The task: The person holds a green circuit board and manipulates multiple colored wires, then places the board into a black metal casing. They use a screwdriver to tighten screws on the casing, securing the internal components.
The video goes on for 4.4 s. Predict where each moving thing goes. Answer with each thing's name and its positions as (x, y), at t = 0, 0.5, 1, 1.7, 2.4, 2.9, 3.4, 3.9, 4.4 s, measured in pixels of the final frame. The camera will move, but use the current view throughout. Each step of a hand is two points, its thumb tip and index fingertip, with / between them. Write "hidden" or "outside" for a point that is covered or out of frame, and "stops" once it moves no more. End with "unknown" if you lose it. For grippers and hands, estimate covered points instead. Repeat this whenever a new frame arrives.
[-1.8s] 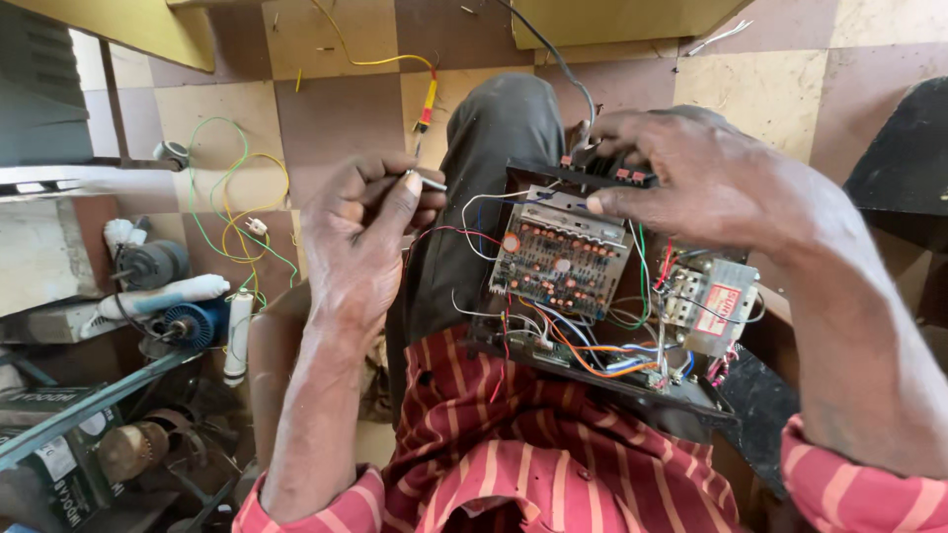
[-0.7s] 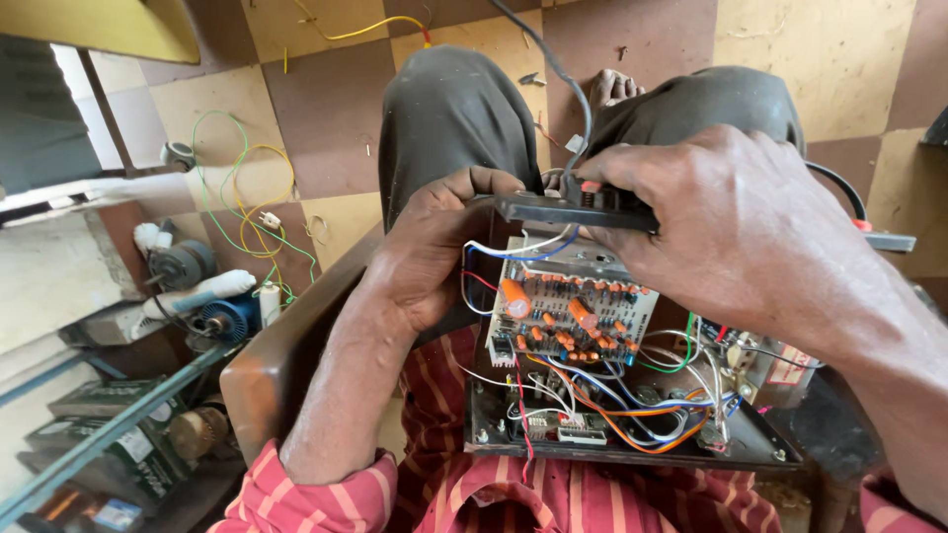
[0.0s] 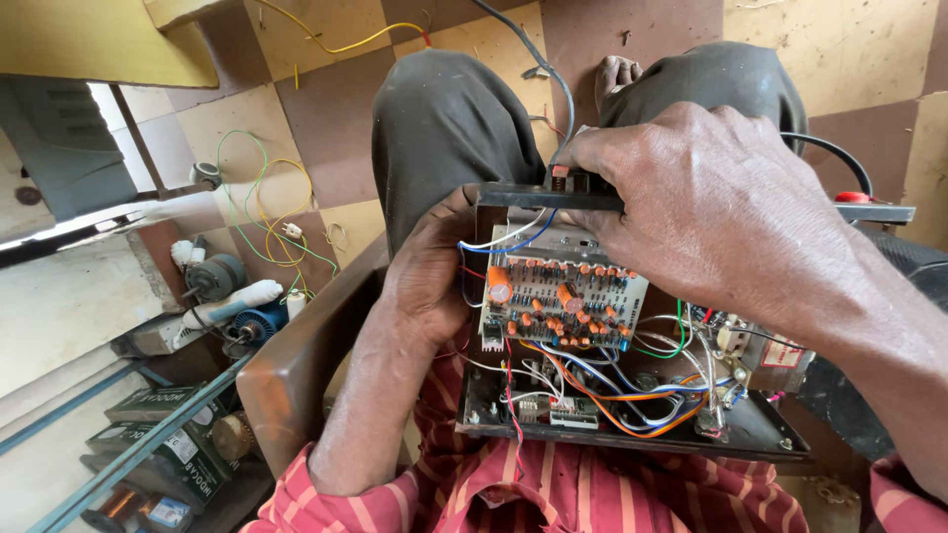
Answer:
open black metal amplifier casing with circuit board: (646, 323) (642, 315) (639, 323) (636, 326) (635, 324) (639, 302) stops
left hand: (490, 210)/(502, 198) (489, 199)/(513, 197) (492, 206)/(518, 191) (491, 202)/(515, 196) (474, 188)/(521, 200) (474, 166)/(519, 172) (481, 157)/(524, 172) (485, 158)/(522, 169) (448, 163)/(475, 180)
right hand: (594, 217)/(576, 170) (614, 245)/(630, 172) (602, 295)/(597, 241) (607, 287)/(595, 260) (594, 287)/(583, 247) (500, 155)/(525, 156) (486, 170)/(527, 223) (480, 174)/(525, 209) (482, 173)/(531, 210)

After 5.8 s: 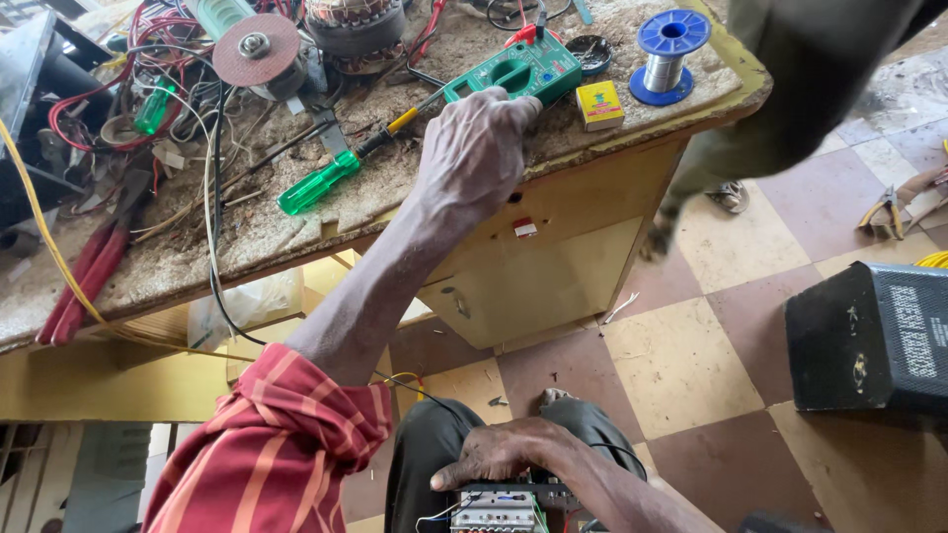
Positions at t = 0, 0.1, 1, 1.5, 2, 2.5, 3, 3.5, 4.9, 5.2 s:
open black metal amplifier casing with circuit board: (533, 512) (534, 513) (529, 511) (529, 512) outside outside outside stops
left hand: (506, 124)/(533, 114) (514, 133)/(524, 134) (448, 139)/(455, 139) (508, 132)/(519, 136) (443, 320)/(444, 322) outside/(451, 530) (461, 501)/(456, 495) (469, 490)/(458, 491) (475, 491)/(467, 493) (470, 497)/(470, 494)
right hand: (435, 485)/(486, 495) (435, 485)/(482, 498) (430, 488)/(478, 498) (429, 488)/(480, 498) (428, 488)/(488, 496) (439, 483)/(490, 500) (429, 488)/(478, 502) (429, 492)/(483, 499) (419, 500)/(479, 510) (416, 502)/(477, 515)

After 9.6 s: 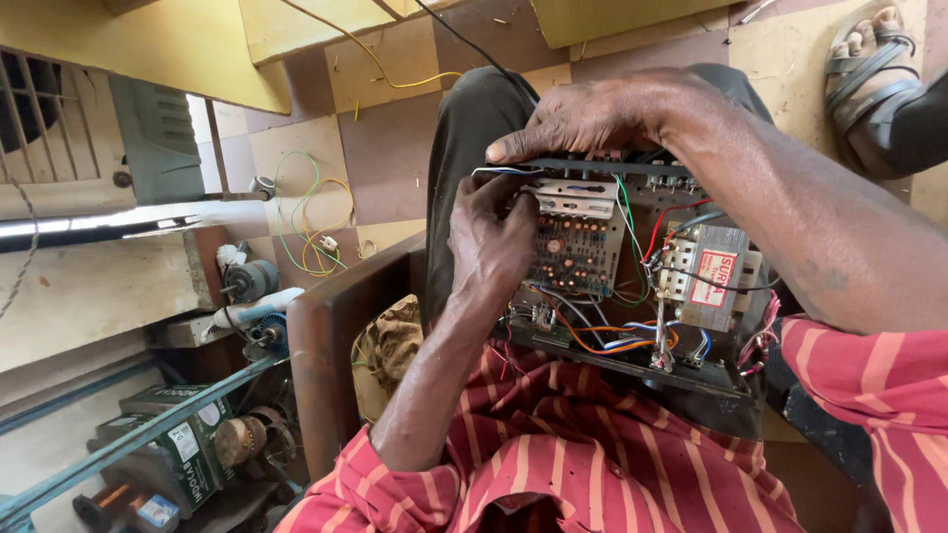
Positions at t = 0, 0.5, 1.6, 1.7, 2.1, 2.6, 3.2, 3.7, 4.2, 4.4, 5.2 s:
open black metal amplifier casing with circuit board: (624, 275) (624, 277) (628, 230) (627, 230) (629, 215) (630, 219) (623, 216) (622, 218) (629, 264) stops
left hand: (525, 193)/(509, 179) (521, 197)/(515, 188) (531, 182)/(520, 172) (531, 181)/(521, 169) (531, 180)/(518, 160) (530, 181)/(515, 168) (536, 174)/(524, 163) (537, 169)/(521, 162) (530, 185)/(518, 173) (532, 187)/(524, 173) (531, 191)/(530, 175)
right hand: (468, 168)/(542, 191) (477, 163)/(535, 196) (487, 151)/(534, 174) (483, 152)/(533, 179) (488, 151)/(543, 173) (477, 151)/(545, 174) (497, 141)/(542, 167) (493, 144)/(531, 170) (474, 158)/(513, 184) (474, 163)/(527, 190) (492, 155)/(531, 189)

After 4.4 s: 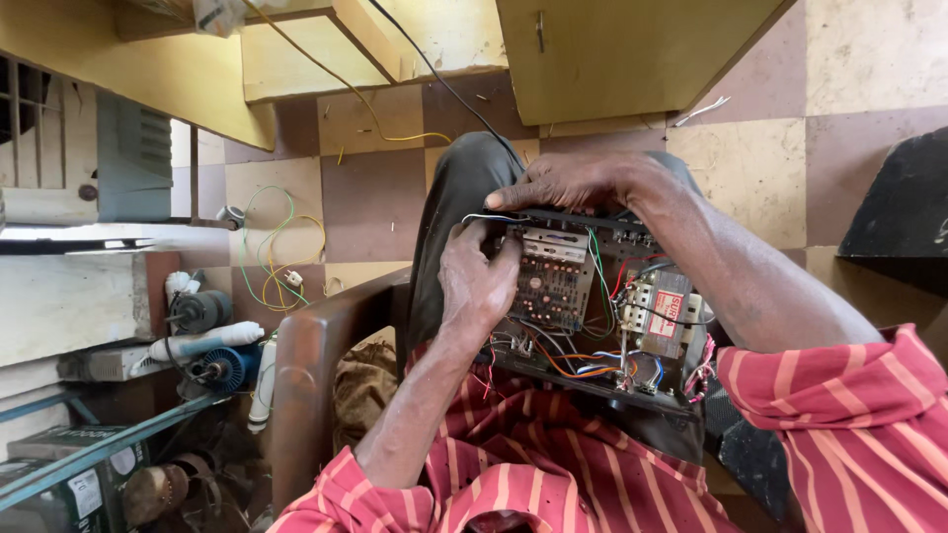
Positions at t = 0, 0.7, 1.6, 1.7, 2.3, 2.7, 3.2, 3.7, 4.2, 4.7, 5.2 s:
open black metal amplifier casing with circuit board: (595, 306) (595, 308) (594, 306) (594, 305) (595, 308) (594, 308) (594, 307) (595, 300) (597, 285) (598, 270) (592, 236)
right hand: (474, 210)/(511, 238) (487, 206)/(513, 238) (483, 204)/(511, 235) (484, 205)/(513, 236) (484, 204)/(511, 239) (483, 205)/(512, 240) (485, 208)/(514, 238) (481, 204)/(514, 235) (482, 203)/(506, 232) (486, 200)/(501, 229) (500, 204)/(524, 226)

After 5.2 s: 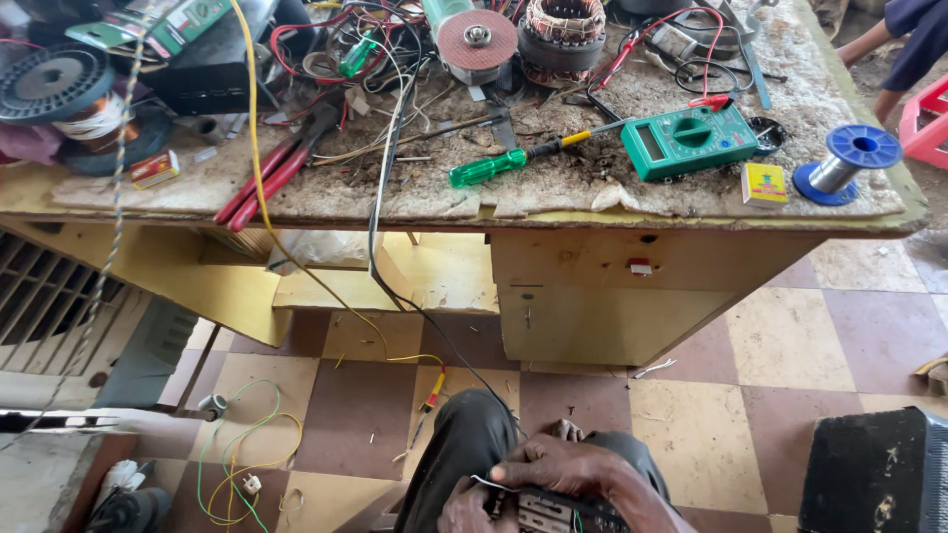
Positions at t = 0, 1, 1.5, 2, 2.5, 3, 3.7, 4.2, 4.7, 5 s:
left hand: (512, 490)/(498, 474) (507, 466)/(491, 453) unknown
right hand: (492, 476)/(510, 492) (504, 464)/(514, 473) (506, 465)/(514, 468) (504, 467)/(513, 466) (507, 461)/(519, 465) (506, 461)/(513, 477) (509, 457)/(520, 484) (507, 460)/(520, 483) (500, 462)/(528, 489) (499, 459)/(523, 476)

